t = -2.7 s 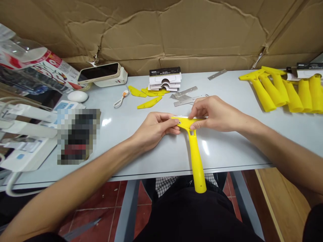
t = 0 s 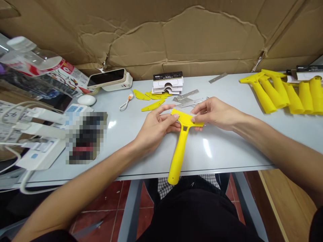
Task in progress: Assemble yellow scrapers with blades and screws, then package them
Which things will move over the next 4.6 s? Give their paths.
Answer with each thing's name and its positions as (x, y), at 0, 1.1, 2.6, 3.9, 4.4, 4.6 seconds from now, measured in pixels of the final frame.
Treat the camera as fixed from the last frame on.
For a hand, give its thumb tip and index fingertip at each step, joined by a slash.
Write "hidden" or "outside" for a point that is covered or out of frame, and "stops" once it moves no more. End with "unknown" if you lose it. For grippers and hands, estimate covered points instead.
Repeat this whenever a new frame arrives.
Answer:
yellow scraper with blade: (182, 141) (178, 139) (173, 133) (160, 128) (167, 132) (167, 131)
left hand: (182, 116)/(177, 109) (178, 116)/(170, 108) (180, 130)/(182, 119) (173, 123)/(169, 123) (180, 128)/(172, 130) (179, 128)/(171, 128)
right hand: (189, 125)/(189, 120) (187, 123)/(188, 121) (185, 121)/(187, 121) (211, 102)/(211, 104) (212, 108)/(209, 110) (213, 108)/(210, 111)

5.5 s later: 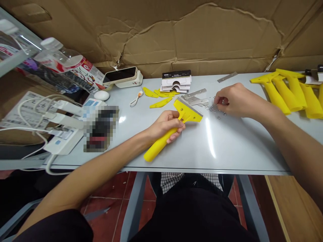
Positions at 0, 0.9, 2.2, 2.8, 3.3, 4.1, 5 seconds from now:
screwdriver with clear purple handle: (238, 110) (238, 110) (238, 110) (238, 110) (238, 110) (238, 110) (231, 106)
right hand: (220, 106)/(217, 108) (197, 118)/(196, 117) (196, 119)/(195, 119) (196, 119)/(197, 116) (191, 120)/(200, 112) (191, 119)/(199, 111) (228, 107)/(229, 101)

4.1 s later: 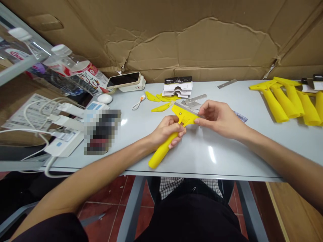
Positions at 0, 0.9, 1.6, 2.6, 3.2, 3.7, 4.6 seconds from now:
screwdriver with clear purple handle: (238, 115) (231, 112) (230, 104) (209, 110) stops
left hand: (186, 130)/(180, 131) (184, 126)/(177, 126) (184, 126)/(177, 127) (184, 122)/(179, 125) (186, 125)/(181, 126) (184, 123)/(179, 126) (184, 123)/(180, 125)
right hand: (192, 123)/(200, 116) (228, 112)/(229, 106) (231, 108)/(229, 106) (212, 113)/(204, 110) (211, 113)/(203, 112) (215, 115)/(204, 114) (211, 114)/(211, 113)

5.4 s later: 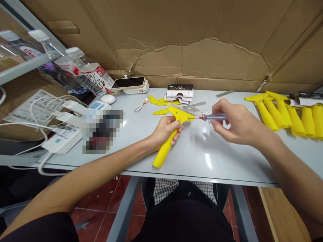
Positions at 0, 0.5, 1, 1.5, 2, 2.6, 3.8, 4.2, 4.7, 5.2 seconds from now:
right hand: (214, 122)/(212, 116) (210, 120)/(209, 114) (211, 119)/(208, 115) (213, 121)/(209, 116) (215, 121)/(209, 114) (215, 122)/(211, 116) (213, 122)/(209, 115) (212, 122)/(209, 114) (213, 121)/(206, 110) (211, 123)/(208, 115)

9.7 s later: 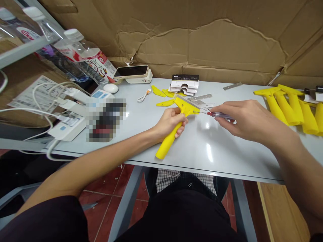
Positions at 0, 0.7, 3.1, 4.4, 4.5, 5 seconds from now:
screwdriver with clear purple handle: (215, 114) (233, 103) hidden (233, 113) stops
left hand: (189, 120)/(184, 119) (189, 121)/(185, 120) (197, 118)/(194, 114) (194, 121)/(190, 121) stops
right hand: (218, 118)/(209, 115) (233, 106)/(234, 105) (223, 113)/(223, 115) (198, 120)/(198, 122) (198, 120)/(198, 122) (197, 121)/(200, 124)

